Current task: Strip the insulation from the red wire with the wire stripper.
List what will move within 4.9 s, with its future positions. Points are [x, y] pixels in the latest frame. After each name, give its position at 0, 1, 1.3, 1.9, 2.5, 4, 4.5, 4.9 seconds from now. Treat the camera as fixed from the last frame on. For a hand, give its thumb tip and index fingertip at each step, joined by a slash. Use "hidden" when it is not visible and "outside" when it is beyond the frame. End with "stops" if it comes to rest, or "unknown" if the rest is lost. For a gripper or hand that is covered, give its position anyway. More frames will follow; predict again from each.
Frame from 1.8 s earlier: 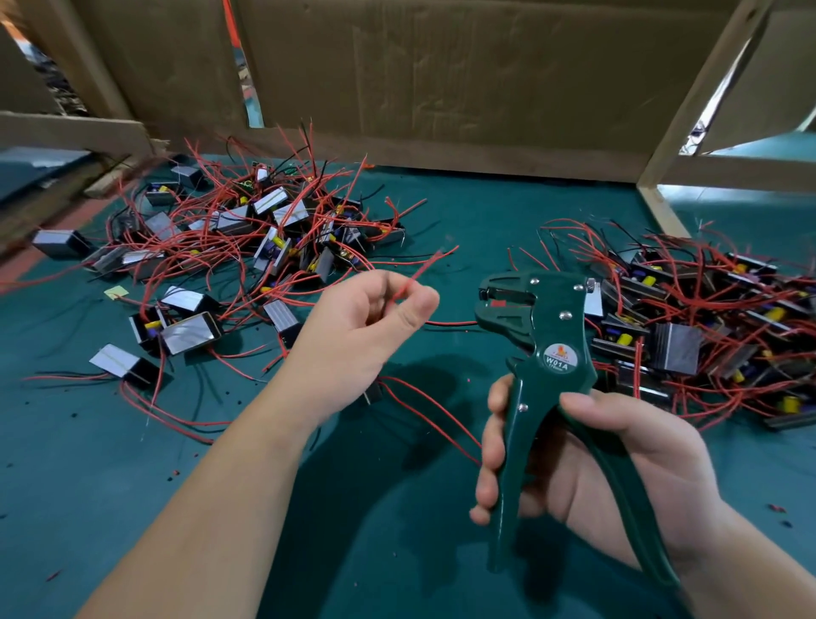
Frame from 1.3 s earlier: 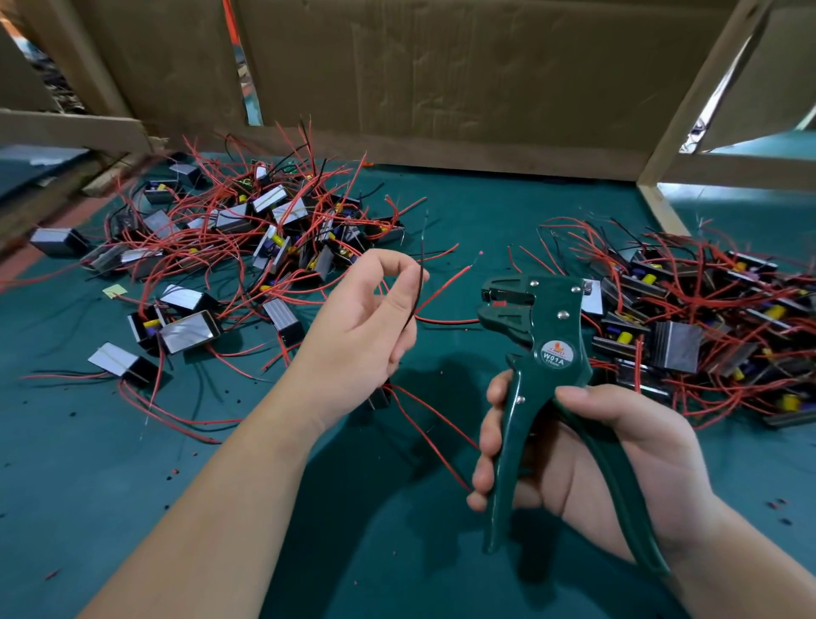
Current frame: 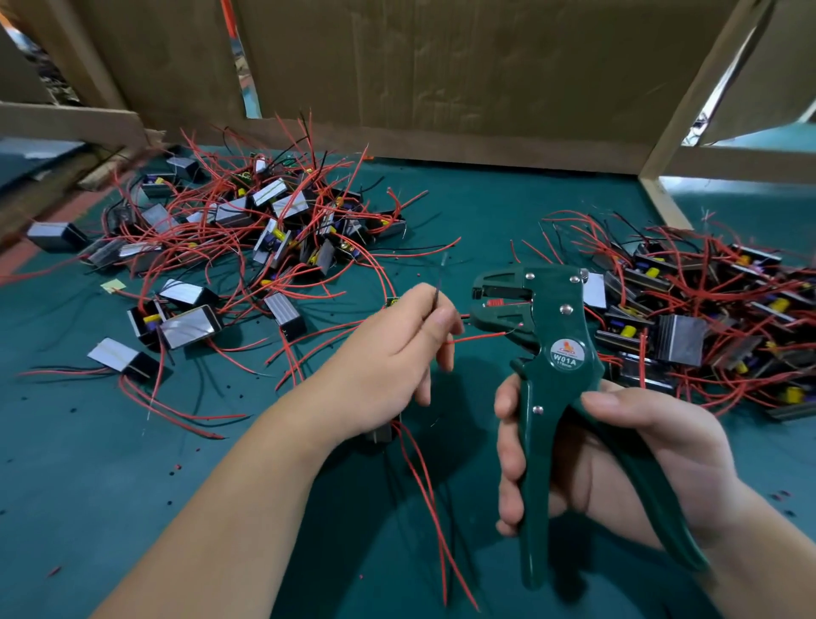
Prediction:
green wire stripper: [558, 373] [565, 376] [567, 377] [596, 356] [557, 367] [656, 308] [707, 296] [682, 307]
black module with red and black wires: [381, 431] [399, 321] [403, 320] [414, 342] [455, 349] [528, 338] hidden hidden
left hand: [448, 306]/[457, 335] [465, 297]/[471, 306] [467, 296]/[468, 313] [467, 331]/[468, 319] [451, 313]/[461, 317] [437, 292]/[444, 304] [302, 277]/[290, 268] [309, 281]/[277, 266]

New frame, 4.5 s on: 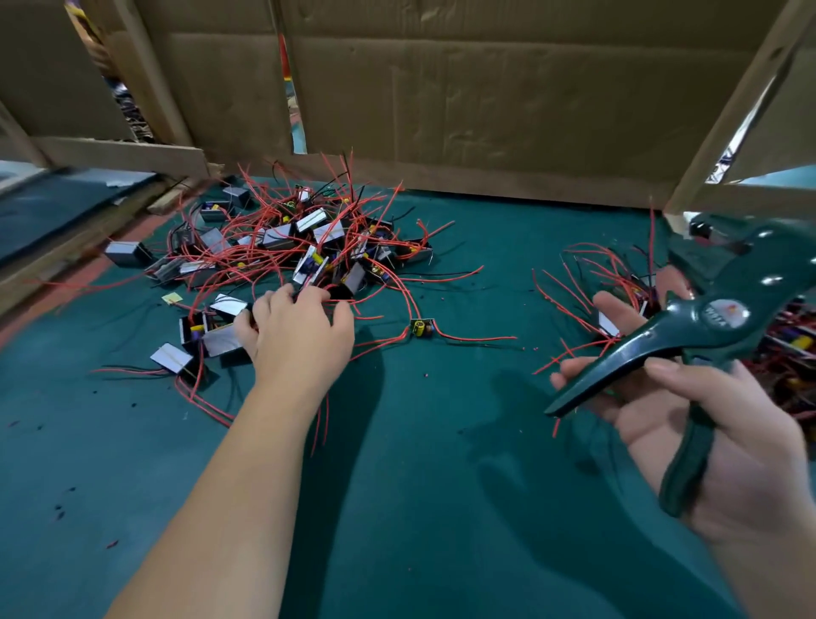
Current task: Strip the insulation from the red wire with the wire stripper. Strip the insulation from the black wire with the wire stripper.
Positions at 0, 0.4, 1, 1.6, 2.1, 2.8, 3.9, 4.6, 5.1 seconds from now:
green wire stripper: [708, 329] [686, 338] [656, 348] [648, 349] [675, 340] [661, 345] [582, 393] [593, 395] [601, 386]
black module with red and black wires: hidden [316, 266] [511, 275] [486, 254] [472, 278] [439, 327] hidden [407, 321] [424, 333]
left hand: [336, 297]/[325, 289] [342, 301]/[314, 286] [476, 363]/[495, 285] [456, 355]/[482, 280] [413, 273]/[458, 283] [401, 267]/[433, 278] [464, 300]/[466, 305] [476, 308]/[478, 310] [483, 326]/[484, 325]
right hand: [648, 369]/[649, 266] [645, 387]/[621, 284] [660, 409]/[553, 332] [651, 399]/[548, 323] [694, 385]/[574, 309] [675, 386]/[560, 316] [535, 407]/[486, 377] [589, 395]/[529, 429] [574, 370]/[553, 429]

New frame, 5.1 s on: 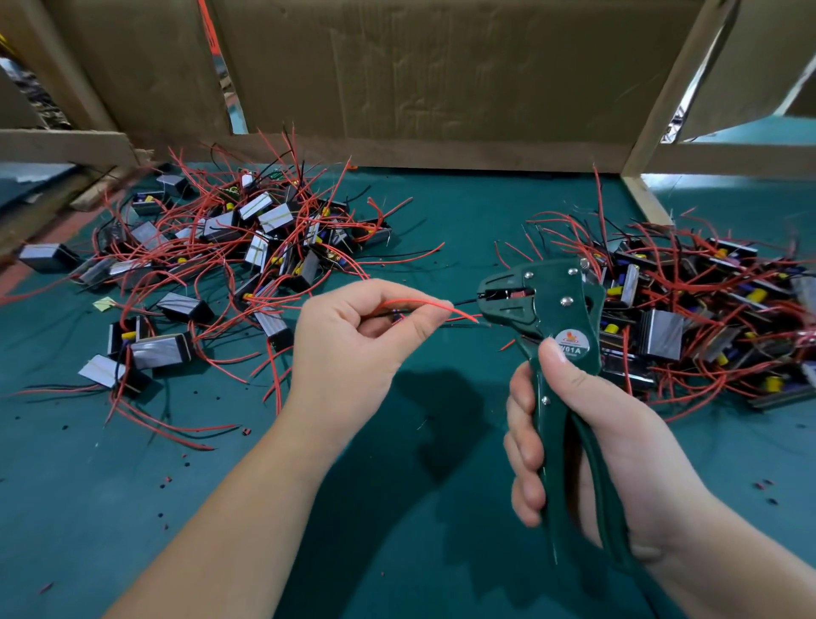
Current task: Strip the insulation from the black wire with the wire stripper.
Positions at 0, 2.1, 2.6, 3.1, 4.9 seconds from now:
green wire stripper: [564, 360] hidden [544, 385] [540, 384] [708, 292]
black module with red and black wires: [379, 319] [386, 320] [374, 316] [374, 316] [590, 245]
left hand: [442, 307]/[441, 305] [439, 288]/[431, 317] [434, 291]/[432, 309] [440, 299]/[429, 306] [282, 252]/[290, 262]

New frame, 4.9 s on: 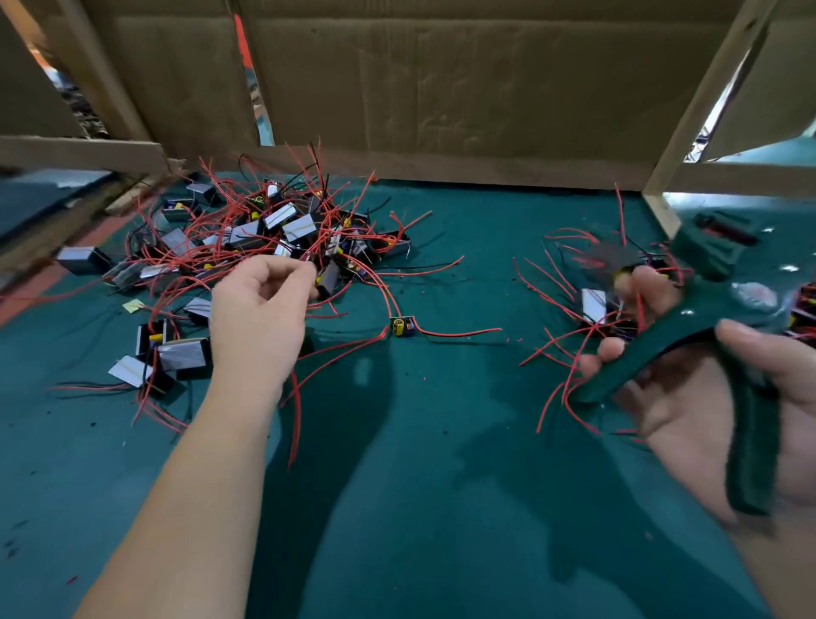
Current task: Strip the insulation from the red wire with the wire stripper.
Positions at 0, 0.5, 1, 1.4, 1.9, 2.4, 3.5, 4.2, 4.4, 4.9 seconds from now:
green wire stripper: [737, 316] [705, 325] [665, 341] [642, 351] [615, 357] [586, 364] [594, 357] [566, 377] [574, 370] [568, 374]
black module with red and black wires: [615, 265] [633, 299] stops
black module with red and black wires: [306, 342] [321, 344] [352, 315] [348, 266] [448, 318] [414, 331] [381, 317] [407, 331] [404, 330] [389, 314]
left hand: [306, 262]/[313, 272] [341, 310]/[319, 280] [316, 329]/[360, 291] [363, 270]/[343, 263] [480, 340]/[466, 327] [479, 341]/[473, 330] [454, 333]/[423, 311] [480, 350]/[449, 330] [478, 349]/[448, 330] [461, 326]/[424, 302]
right hand: [722, 330]/[629, 283] [630, 361]/[626, 320] [603, 380]/[580, 321] [588, 393]/[568, 341] unknown

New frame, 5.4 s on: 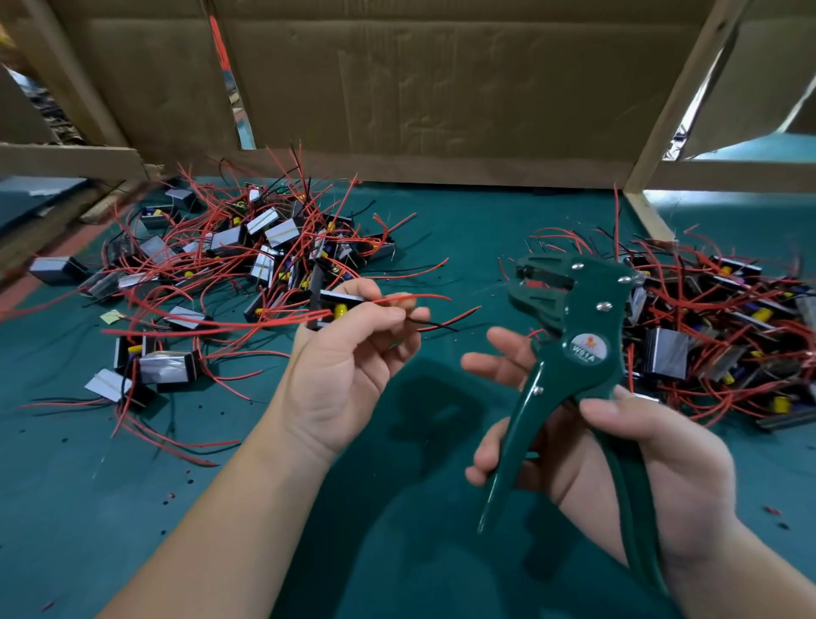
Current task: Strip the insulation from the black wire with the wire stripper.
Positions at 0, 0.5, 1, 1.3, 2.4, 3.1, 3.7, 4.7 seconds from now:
green wire stripper: [580, 366] [524, 392] [542, 399] [543, 402] [508, 409] [539, 405] [565, 375] [534, 380]
left hand: [404, 318]/[383, 291] [399, 294]/[373, 290] [443, 320]/[392, 304] [434, 320]/[392, 305] [385, 287]/[371, 287] [410, 311]/[387, 303] [392, 302]/[373, 303] [407, 307]/[389, 276]
right hand: [592, 460]/[494, 363] [530, 453]/[438, 396] [516, 427]/[470, 424] [522, 416]/[474, 434] [489, 454]/[436, 441] [512, 408]/[466, 431] [576, 347]/[508, 395] [529, 361]/[459, 353]

